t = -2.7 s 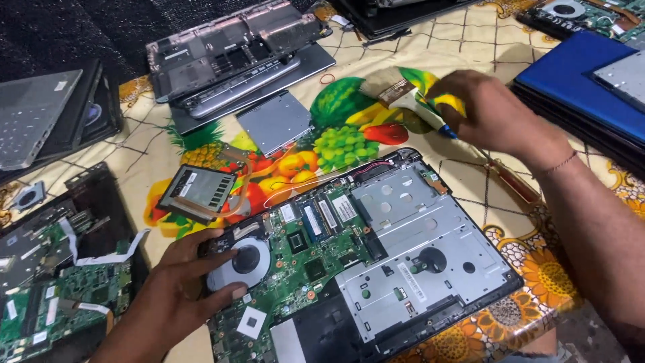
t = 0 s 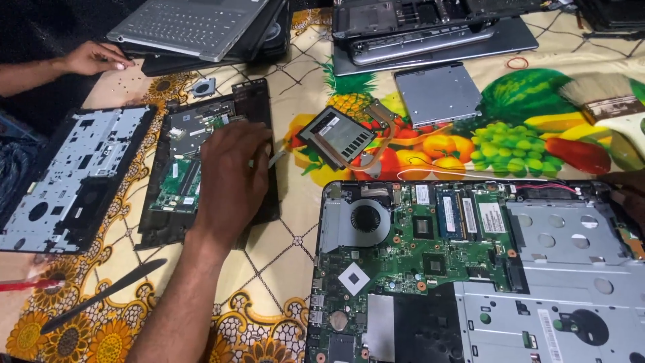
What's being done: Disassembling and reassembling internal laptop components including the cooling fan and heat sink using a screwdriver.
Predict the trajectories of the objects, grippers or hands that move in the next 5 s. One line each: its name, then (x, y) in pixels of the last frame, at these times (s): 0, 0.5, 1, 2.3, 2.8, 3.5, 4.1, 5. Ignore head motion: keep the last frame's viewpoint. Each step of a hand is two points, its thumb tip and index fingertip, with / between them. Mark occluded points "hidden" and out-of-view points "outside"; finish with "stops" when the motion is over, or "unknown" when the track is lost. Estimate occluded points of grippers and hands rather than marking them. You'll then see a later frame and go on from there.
copper heat pipe heat sink: (369, 161) (369, 161) (369, 161) (356, 161) (375, 266) (366, 284) (361, 275) (356, 275)
left hand: (263, 151)/(272, 135) (279, 157)/(283, 144) (273, 153)/(277, 139) (282, 158)/(280, 145) (282, 166)/(281, 158) (302, 191)/(307, 187) (300, 192)/(288, 209) (320, 214)/(328, 187)

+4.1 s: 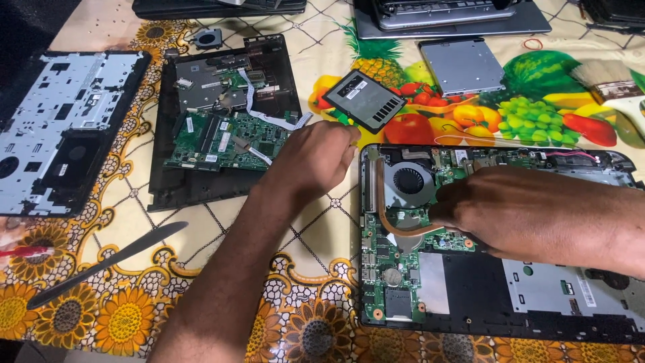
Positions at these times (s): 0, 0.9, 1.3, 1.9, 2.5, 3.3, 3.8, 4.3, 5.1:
copper heat pipe heat sink: (408, 232) (403, 232) (401, 231) (403, 232) (406, 234) (421, 230) (432, 225) (434, 230) (494, 215)
left hand: (346, 148)/(335, 165) (372, 170)/(372, 145) (378, 163)/(371, 138) (383, 166)/(363, 149) (376, 187)/(378, 167) (380, 185)/(386, 167) (401, 214)/(408, 219) (394, 221)/(400, 230) (475, 235)/(486, 210)
right hand: (478, 223)/(447, 236) (476, 224)/(423, 233) (470, 225)/(433, 236) (479, 225)/(428, 234) (495, 222)/(418, 236) (554, 187)/(526, 172) unknown

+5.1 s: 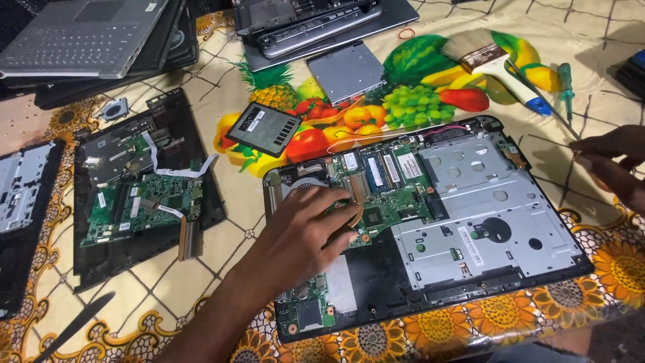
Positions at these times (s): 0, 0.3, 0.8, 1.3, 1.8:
copper heat pipe heat sink: (353, 214) (356, 196) (359, 190) (361, 186) (357, 195)
long screwdriver with brown handle: (572, 133) (572, 133) (572, 133) (572, 133) (594, 153)
left hand: (354, 233)/(359, 208) (349, 230)/(366, 204) (351, 232)/(372, 197) stops
right hand: (585, 159)/(574, 147) (593, 172)/(577, 162) (599, 178)/(577, 168) (617, 169)/(610, 154) (603, 180)/(619, 187)

